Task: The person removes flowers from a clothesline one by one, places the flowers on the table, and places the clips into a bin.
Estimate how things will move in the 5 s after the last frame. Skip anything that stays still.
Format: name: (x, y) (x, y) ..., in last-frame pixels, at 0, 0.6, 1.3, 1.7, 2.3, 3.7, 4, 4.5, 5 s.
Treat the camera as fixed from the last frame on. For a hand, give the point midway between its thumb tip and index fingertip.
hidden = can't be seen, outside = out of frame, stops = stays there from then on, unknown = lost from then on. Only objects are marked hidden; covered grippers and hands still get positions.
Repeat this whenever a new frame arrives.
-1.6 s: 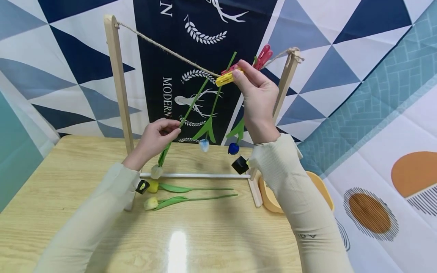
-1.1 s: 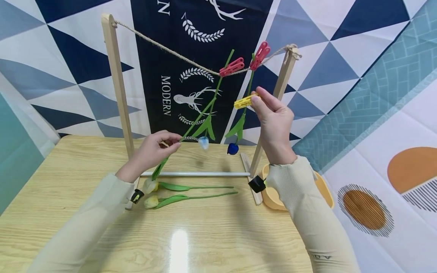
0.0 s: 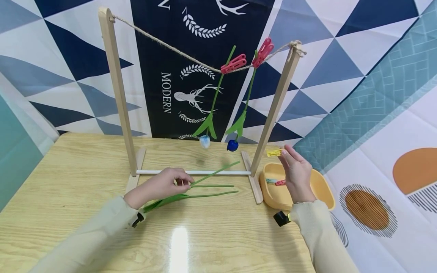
white tulip: (181, 190) (192, 196) (195, 205) (195, 207) (195, 211) (195, 211) (196, 212) (181, 216) (181, 216)
yellow clothespin: (274, 153) (281, 174) (280, 182) (274, 184) (271, 185) (273, 190) stops
left hand: (200, 187) (200, 199) (202, 206) (203, 208) (203, 212) (203, 212) (203, 211) (200, 199) (198, 163)
right hand: (290, 146) (297, 167) (297, 178) (291, 181) (285, 183) (281, 187) (286, 181) (279, 168) (269, 151)

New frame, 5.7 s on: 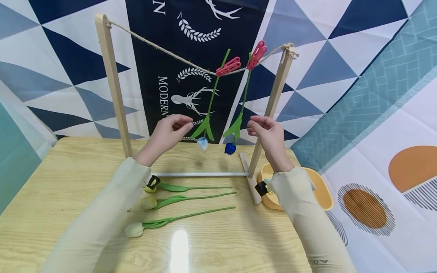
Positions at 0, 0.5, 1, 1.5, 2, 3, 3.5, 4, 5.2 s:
light blue tulip: (212, 99) (212, 99) (212, 99) (212, 99) (213, 99) (210, 102) (205, 102) (199, 115) (190, 157)
red clothespin: (229, 67) (229, 67) (229, 67) (229, 67) (229, 67) (228, 70) (229, 67) (237, 63) (256, 108)
left hand: (200, 123) (207, 111) (211, 99) (220, 94) (224, 96) (222, 96) (218, 97) (213, 109) (205, 152)
right hand: (257, 120) (254, 91) (249, 75) (247, 67) (247, 66) (240, 63) (243, 60) (254, 57) (270, 104)

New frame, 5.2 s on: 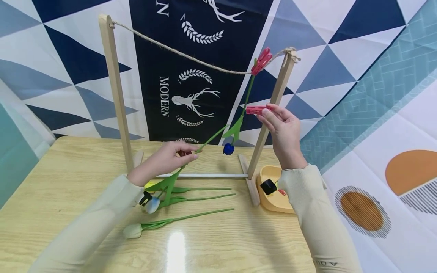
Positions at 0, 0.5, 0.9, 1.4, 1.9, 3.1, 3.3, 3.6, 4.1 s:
light blue tulip: (190, 159) (189, 172) (188, 186) (186, 202) (189, 216) (189, 231) stops
red clothespin: (257, 110) (268, 129) (274, 145) (279, 161) (284, 172) (288, 183) (289, 185) (291, 186) (293, 189)
left hand: (205, 154) (205, 168) (207, 181) (210, 197) (215, 213) (216, 233) stops
right hand: (271, 106) (281, 127) (288, 143) (292, 160) (297, 172) (300, 182) (301, 184) (304, 186) (308, 187)

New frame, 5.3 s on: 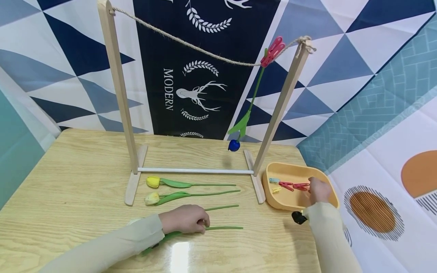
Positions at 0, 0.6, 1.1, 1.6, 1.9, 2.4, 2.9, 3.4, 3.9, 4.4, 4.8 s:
left hand: (215, 230) (216, 206) (215, 162) (216, 117) (225, 107) (237, 95) (255, 93) (262, 92) (267, 92) (266, 96) (261, 94)
right hand: (319, 182) (311, 155) (302, 139) (292, 121) (287, 107) (287, 76) (290, 56) (292, 38) (287, 40) (281, 40) (283, 38)

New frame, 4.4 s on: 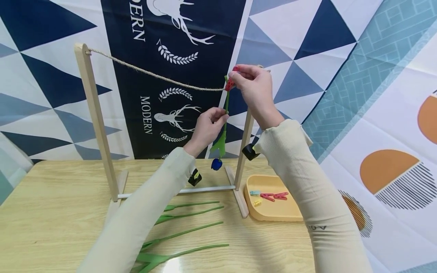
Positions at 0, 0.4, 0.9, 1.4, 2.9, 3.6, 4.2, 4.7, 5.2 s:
dark blue tulip: (224, 122) (217, 119) (210, 124) (197, 142) (179, 223) (181, 251) (182, 267) outside outside
red clothespin: (231, 80) (232, 78) (231, 79) (233, 75) (269, 149) (283, 181) (282, 192) (278, 195) (273, 198)
left hand: (235, 115) (230, 113) (224, 112) (215, 130) (207, 209) (212, 243) (214, 262) (213, 269) outside
right hand: (239, 69) (240, 68) (241, 66) (248, 64) (282, 144) (295, 177) (295, 187) (290, 189) (283, 193)

